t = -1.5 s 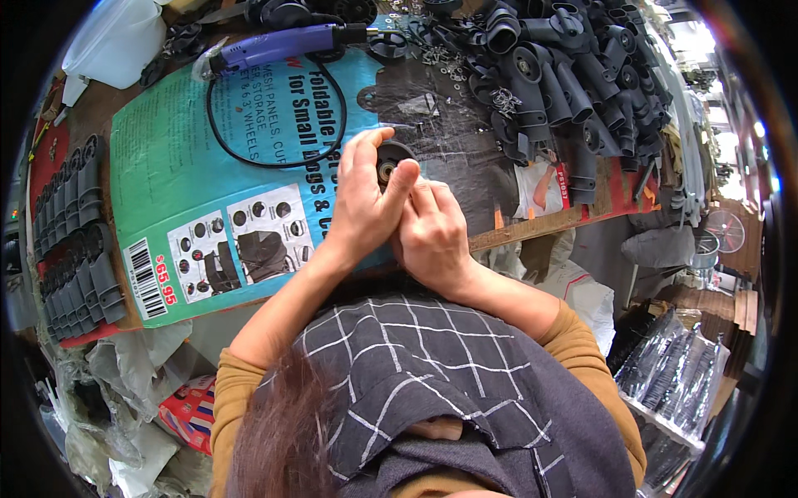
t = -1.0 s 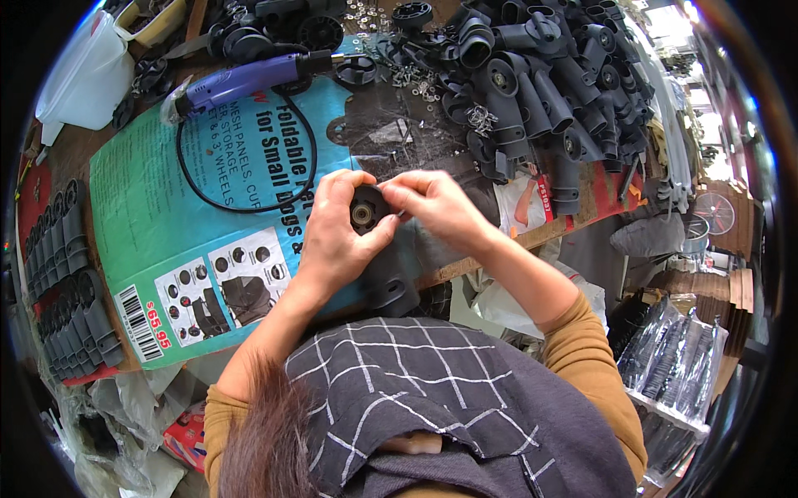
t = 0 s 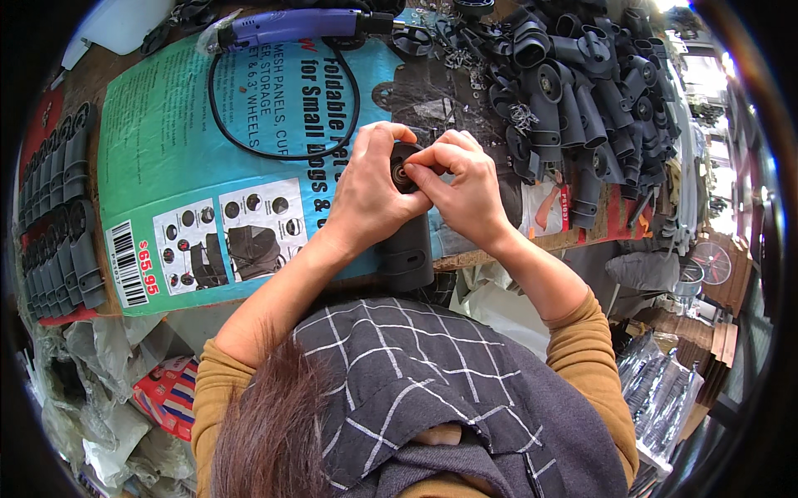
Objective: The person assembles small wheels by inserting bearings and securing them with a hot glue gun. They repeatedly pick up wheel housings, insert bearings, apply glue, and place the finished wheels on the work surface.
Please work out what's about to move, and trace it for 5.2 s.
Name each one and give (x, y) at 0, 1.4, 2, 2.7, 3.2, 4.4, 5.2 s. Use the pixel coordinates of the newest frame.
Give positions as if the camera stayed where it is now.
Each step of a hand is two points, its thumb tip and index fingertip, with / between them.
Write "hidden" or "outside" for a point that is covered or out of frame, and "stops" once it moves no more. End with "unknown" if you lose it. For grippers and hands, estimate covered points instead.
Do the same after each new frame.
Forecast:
purple electric screwdriver: (299, 25) (279, 26) (597, 135) (605, 183) (591, 214) (541, 193) (397, 33)
gray plastic wheel housing: (407, 222) (409, 218) (409, 224) (408, 227) (409, 227) (410, 231) (391, 242)
left hand: (428, 186)/(406, 135) (430, 182)/(423, 175) (429, 181)/(423, 170) (430, 182)/(424, 170) (429, 186)/(421, 167) (434, 183)/(418, 139) (402, 189)/(404, 176)
right hand: (408, 169)/(412, 167) (299, 35)/(295, 11) (595, 128)/(585, 77) (681, 246)/(629, 111) (658, 312)/(614, 120) (576, 324)/(517, 101) (397, 68)/(428, 36)

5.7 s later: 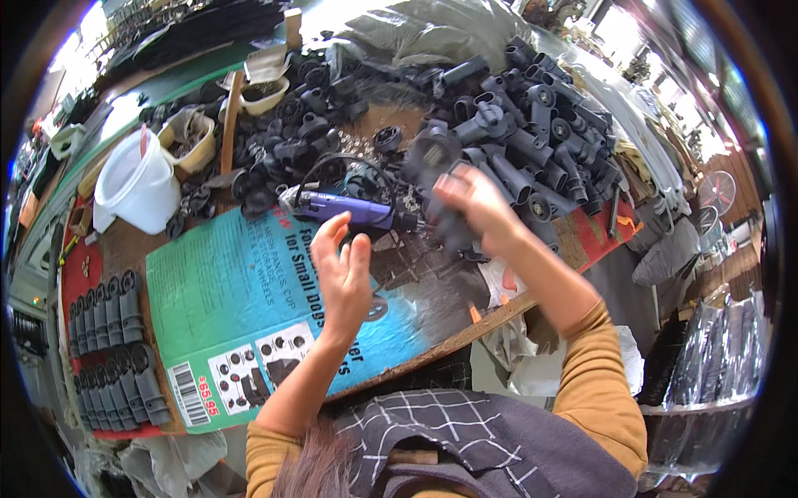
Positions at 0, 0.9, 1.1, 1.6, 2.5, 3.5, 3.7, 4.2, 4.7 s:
gray plastic wheel housing: (445, 187) (207, 374) (382, 341) (396, 326) (396, 326) (397, 329) (396, 328) (391, 333) (389, 334)
round dark plastic cap: (388, 138) (388, 138) (388, 138) (388, 138) (388, 138) (388, 138) (388, 138) (386, 132) (387, 271)
left hand: (362, 237)/(342, 217) (221, 384)/(180, 338) (403, 358)/(361, 289) (374, 314)/(351, 292) (289, 257)/(298, 244) (401, 319)/(364, 275) (399, 319)/(366, 277) (396, 328)/(363, 285) (371, 263)/(375, 248)
right hand: (439, 189)/(438, 179) (432, 180)/(434, 177) (415, 190)/(416, 185) (454, 206)/(460, 203) (343, 186)/(342, 178) (398, 291)/(386, 277) (393, 301)/(381, 284) (399, 130)/(393, 128) (413, 264)/(397, 238)

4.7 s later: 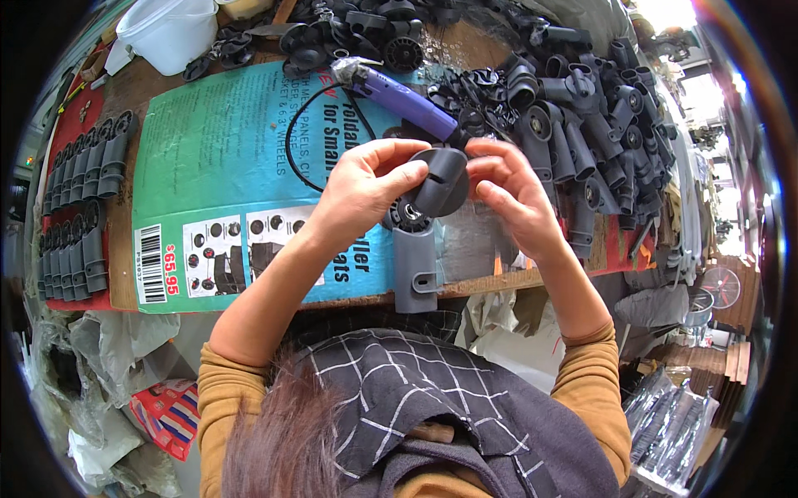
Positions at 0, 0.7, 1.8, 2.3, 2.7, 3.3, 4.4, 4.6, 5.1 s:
gray plastic wheel housing: (414, 253) (414, 259) (426, 271) (451, 260) (429, 227) (425, 254) stops
round dark plastic cap: (438, 181) (428, 198) (440, 240) (451, 263) hidden hidden hidden hidden hidden
left hand: (427, 163)/(432, 150) (413, 247)/(390, 185) (445, 225)/(418, 224) (446, 267)/(444, 214) (444, 220)/(414, 169) (436, 235)/(435, 197) (444, 235)/(435, 190) stops
right hand: (475, 183)/(464, 149) (442, 214)/(441, 182) (431, 265)/(455, 220) (443, 292)/(445, 242) (424, 239)/(430, 223) (488, 178)/(489, 177) (498, 192)/(501, 185) (512, 200)/(516, 191) (524, 183)/(531, 174)

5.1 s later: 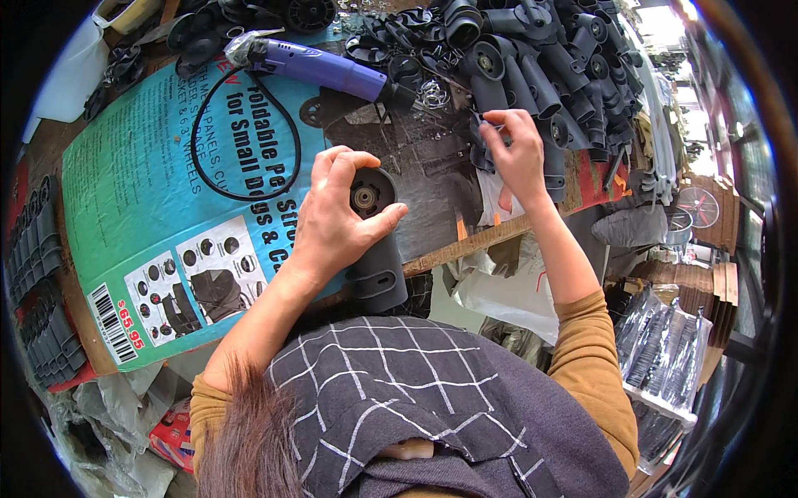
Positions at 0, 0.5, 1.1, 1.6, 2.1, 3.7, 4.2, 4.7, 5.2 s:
purple electric screwdriver: (319, 68) (319, 68) (319, 68) (319, 68) (319, 68) (411, 40) (580, 159) (573, 165) (554, 195)
right hand: (479, 129)/(486, 118) (466, 159)/(469, 154) (457, 89)/(468, 83) (474, 125)/(473, 119) (481, 136)/(485, 129) (373, 70)/(420, 2) (645, 182)/(585, 94) (639, 212)/(572, 95) (598, 278)/(529, 115)

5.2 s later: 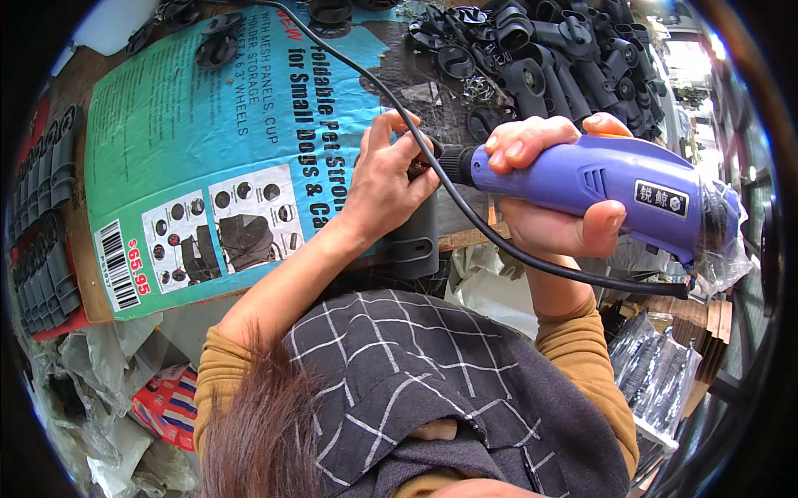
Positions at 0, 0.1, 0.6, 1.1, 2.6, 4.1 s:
purple electric screwdriver: (592, 182) (590, 186) (576, 173) outside (269, 42) (269, 42)
gray plastic wheel housing: (413, 218) (412, 218) (411, 219) (413, 210) (69, 146) (47, 165)
left hand: (433, 174)/(428, 155) (431, 174)/(428, 152) (426, 170)/(428, 135) (433, 161)/(423, 131) (81, 153)/(57, 159) (418, 160)/(392, 93)
right hand: (636, 240)/(589, 107) (624, 233)/(571, 97) (600, 274)/(537, 98) outside outside (437, 113)/(435, 92)

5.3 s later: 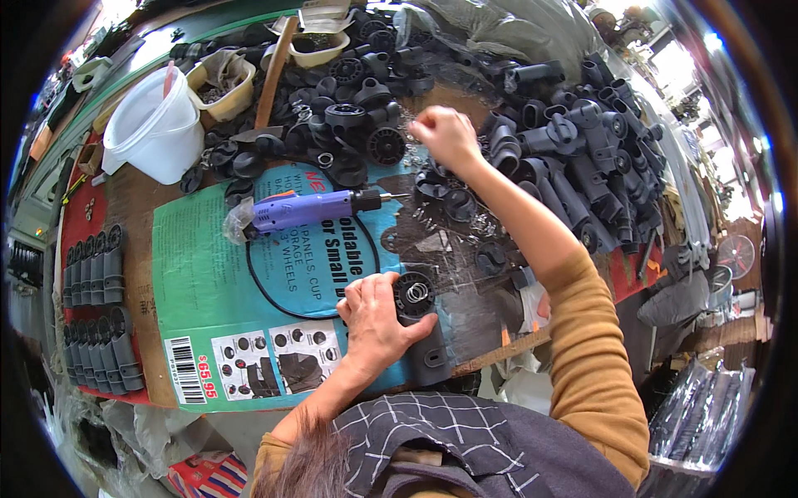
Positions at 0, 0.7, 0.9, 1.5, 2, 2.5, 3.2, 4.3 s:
gray plastic wheel housing: (423, 329) (422, 334) (422, 334) (426, 335) (425, 334) (425, 338) (429, 340) (458, 320)
round dark plastic cap: hidden (389, 218) (403, 263) (445, 276) (420, 290) (418, 291) (419, 297) (444, 331)
left hand: (429, 320)/(393, 276) (354, 224)/(359, 209) (370, 239)/(388, 233) (422, 326)/(393, 268) (420, 326)/(394, 271) (414, 329)/(392, 275) (411, 321)/(388, 299) (438, 344)/(438, 280)
right hand: (412, 131)/(423, 130) (410, 233)/(415, 231) (427, 271)/(420, 240) (457, 293)/(459, 262) (434, 299)/(422, 275) (437, 300)/(424, 275) (424, 314)/(419, 285) (450, 340)/(457, 309)

